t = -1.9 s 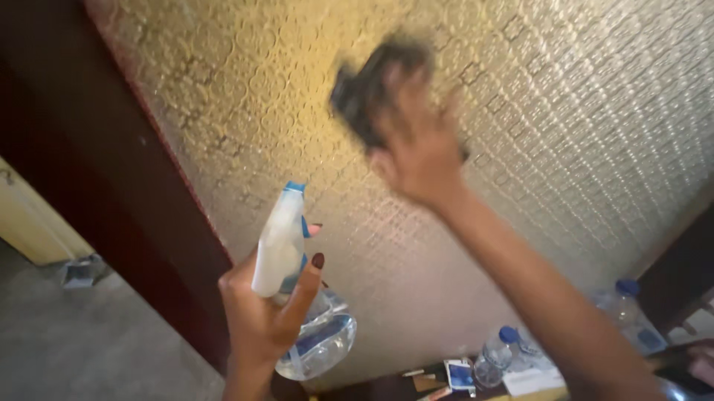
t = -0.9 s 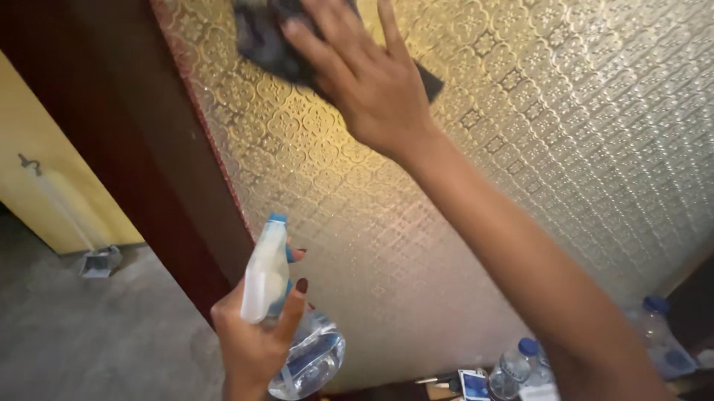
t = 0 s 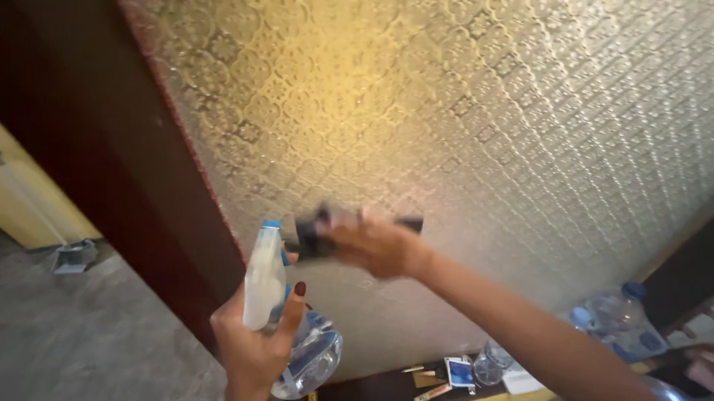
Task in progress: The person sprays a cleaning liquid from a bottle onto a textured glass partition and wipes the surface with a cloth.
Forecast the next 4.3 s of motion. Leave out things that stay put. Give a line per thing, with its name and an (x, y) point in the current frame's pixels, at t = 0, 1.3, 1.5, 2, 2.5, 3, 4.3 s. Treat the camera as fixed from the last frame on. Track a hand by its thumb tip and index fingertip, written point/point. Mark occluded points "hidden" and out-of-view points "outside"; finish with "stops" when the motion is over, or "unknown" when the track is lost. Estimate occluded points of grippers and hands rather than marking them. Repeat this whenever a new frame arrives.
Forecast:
clear spray bottle with white and blue head: (286, 317) (314, 363) (312, 372) (302, 376) (323, 381) (337, 355) (400, 322)
dark cleaning cloth: (344, 233) (357, 284) (376, 317) (351, 347) (366, 350) (413, 307) (459, 282)
left hand: (299, 286)/(285, 255) (324, 353)/(299, 325) (323, 360)/(300, 333) (317, 369)/(297, 344) (335, 374)/(321, 352) (349, 352)/(336, 328) (414, 308)/(402, 274)
right hand: (357, 241)/(334, 229) (366, 294)/(364, 291) (372, 320)/(375, 316) (353, 357)/(347, 351) (368, 358)/(367, 353) (418, 323)/(419, 324) (456, 290)/(473, 286)

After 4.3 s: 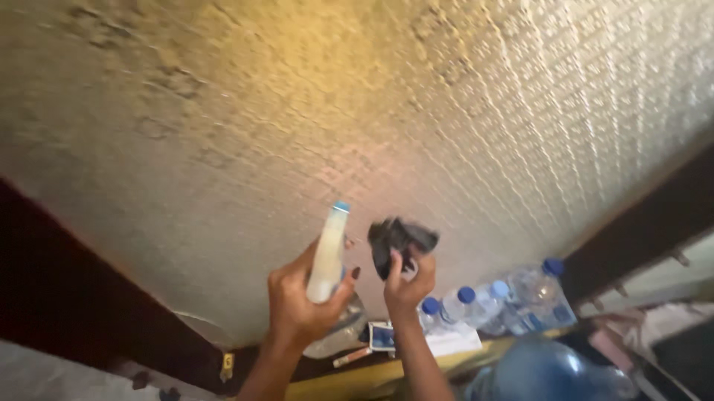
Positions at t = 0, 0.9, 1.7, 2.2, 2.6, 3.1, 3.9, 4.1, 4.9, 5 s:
clear spray bottle with white and blue head: (330, 290) (222, 325) (182, 334) (137, 342) (197, 314) (275, 305) (309, 315) (298, 310) (376, 214) (375, 214)
dark cleaning cloth: (399, 242) (444, 96) outside (46, 65) (109, 53) (395, 109) (415, 176) (567, 50) (431, 57) (457, 33)
left hand: (347, 275)/(337, 237) (238, 299)/(221, 269) (193, 307)/(172, 270) (155, 311)/(121, 269) (215, 297)/(193, 254) (288, 285)/(277, 245) (333, 293)/(318, 254) (318, 289)/(306, 250) (396, 189)/(398, 146) (401, 188)/(403, 146)
right hand: (395, 250)/(412, 246) (420, 131)/(430, 96) outside (97, 104)/(34, 79) (184, 93)/(121, 63) (404, 148)/(401, 131) (414, 186)/(404, 177) (513, 112)/(538, 68) (467, 87)/(452, 57) (493, 69)/(482, 38)

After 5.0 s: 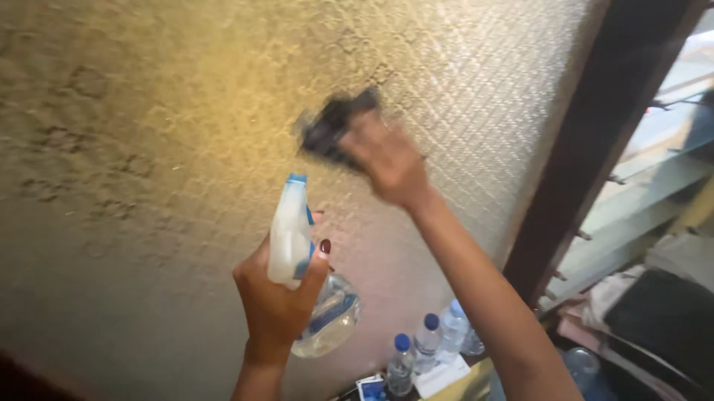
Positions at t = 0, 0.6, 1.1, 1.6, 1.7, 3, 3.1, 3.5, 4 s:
clear spray bottle with white and blue head: (307, 274) (344, 272) (345, 267) (344, 262) (334, 266) (343, 292) (336, 290) (353, 292) (337, 312)
dark cleaning cloth: (344, 130) (409, 114) (522, 69) (579, 42) (565, 50) (537, 134) (540, 137) (407, 211) (474, 233)
left hand: (321, 250)/(316, 218) (370, 250)/(355, 209) (370, 249)/(355, 208) (365, 241)/(352, 208) (356, 244)/(342, 208) (362, 272)/(356, 240) (355, 272)/(349, 240) (366, 278)/(360, 247) (355, 296)/(347, 263)
right hand: (376, 148)/(361, 131) (432, 145)/(421, 114) (509, 95)/(511, 67) (564, 61)/(573, 34) (543, 75)/(555, 47) (525, 156)/(529, 138) (534, 157)/(539, 137) (434, 224)/(433, 219) (471, 248)/(479, 234)

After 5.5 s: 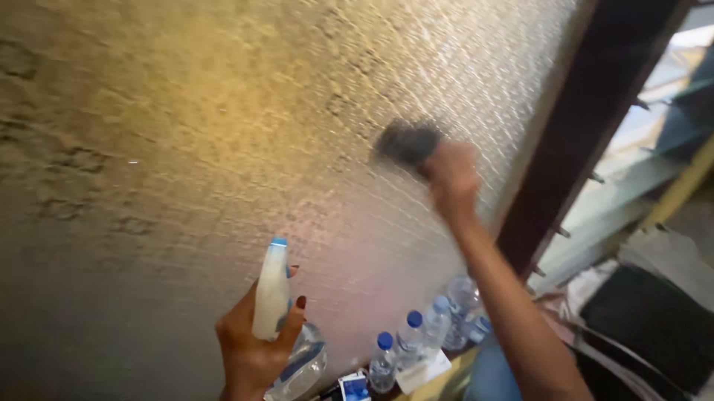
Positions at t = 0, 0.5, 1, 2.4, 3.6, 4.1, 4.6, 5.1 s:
clear spray bottle with white and blue head: (282, 326) (258, 344) (240, 362) outside outside outside outside outside
dark cleaning cloth: (411, 149) (346, 198) (336, 132) (214, 250) (108, 89) (153, 348) outside (61, 287)
left hand: (297, 302)/(287, 270) (275, 314)/(262, 283) (257, 331)/(242, 300) (209, 379)/(179, 346) outside outside outside outside
right hand: (426, 159)/(432, 142) (375, 201)/(357, 195) (364, 150)/(346, 144) (244, 241)/(230, 237) (150, 109)/(107, 104) (174, 350)/(154, 344) outside (119, 322)/(89, 334)

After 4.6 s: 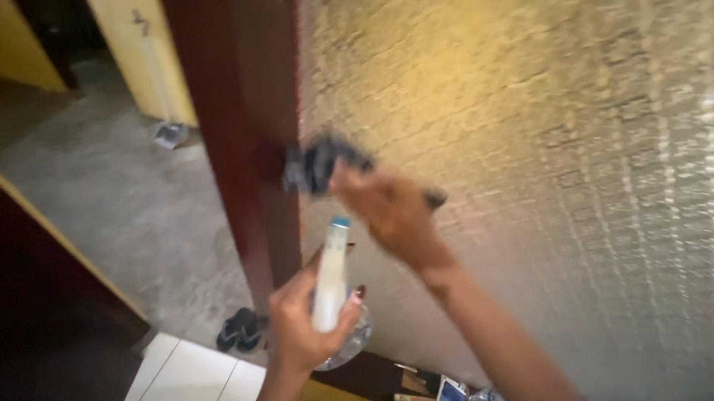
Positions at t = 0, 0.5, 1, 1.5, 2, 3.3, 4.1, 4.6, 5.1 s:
clear spray bottle with white and blue head: (336, 303) (302, 329) (295, 339) (321, 326) (374, 331) (430, 327) (461, 318) (464, 327) (471, 315)
dark cleaning cloth: (335, 169) (414, 140) (362, 288) (374, 343) (406, 342) (578, 301) outside outside (552, 310)
left hand: (350, 290)/(332, 244) (315, 320)/(297, 275) (305, 332)/(292, 293) (330, 327)/(319, 289) (384, 334)/(382, 295) (443, 330)/(448, 295) (475, 321)/(483, 294) (478, 328)/(489, 298) (485, 316)/(493, 287)
right hand: (340, 201)/(331, 186) (419, 189)/(406, 183) (374, 305)/(366, 297) (372, 351)/(370, 349) (410, 350)/(407, 342) (578, 315)/(576, 315) outside outside (628, 346)/(642, 337)

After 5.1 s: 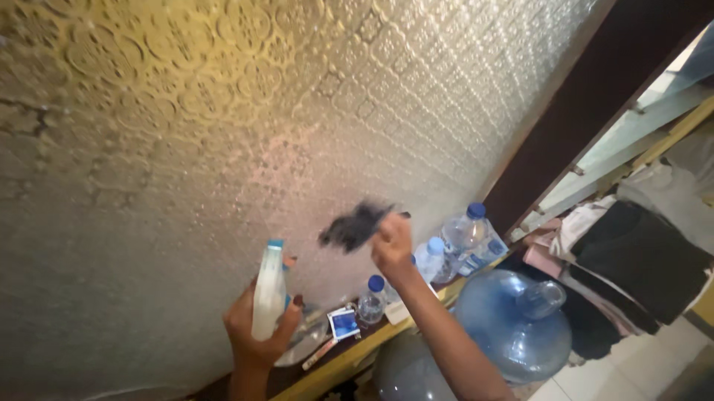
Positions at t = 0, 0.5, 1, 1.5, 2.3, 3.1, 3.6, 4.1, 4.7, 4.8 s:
clear spray bottle with white and blue head: (282, 312) (279, 317) (275, 305) (266, 316) (238, 341) (206, 362) (169, 381) outside outside outside
dark cleaning cloth: (358, 226) (492, 130) (558, 93) (496, 73) (438, 18) (272, 48) (297, 115) (218, 312) (230, 330) (243, 325)
left hand: (296, 299)/(285, 267) (293, 303)/(278, 269) (286, 285)/(273, 250) (278, 294)/(266, 261) (250, 326)/(228, 286) (221, 347)/(191, 308) (182, 369)/(144, 331) outside/(134, 381) outside/(118, 395) outside
right hand: (415, 215)/(418, 202) (493, 151)/(499, 132) (541, 114)/(553, 103) (502, 119)/(506, 92) (441, 79)/(436, 66) (320, 94)/(299, 80) (317, 161)/(297, 152) (236, 316)/(209, 317) (240, 341)/(213, 340) (249, 334)/(226, 333)

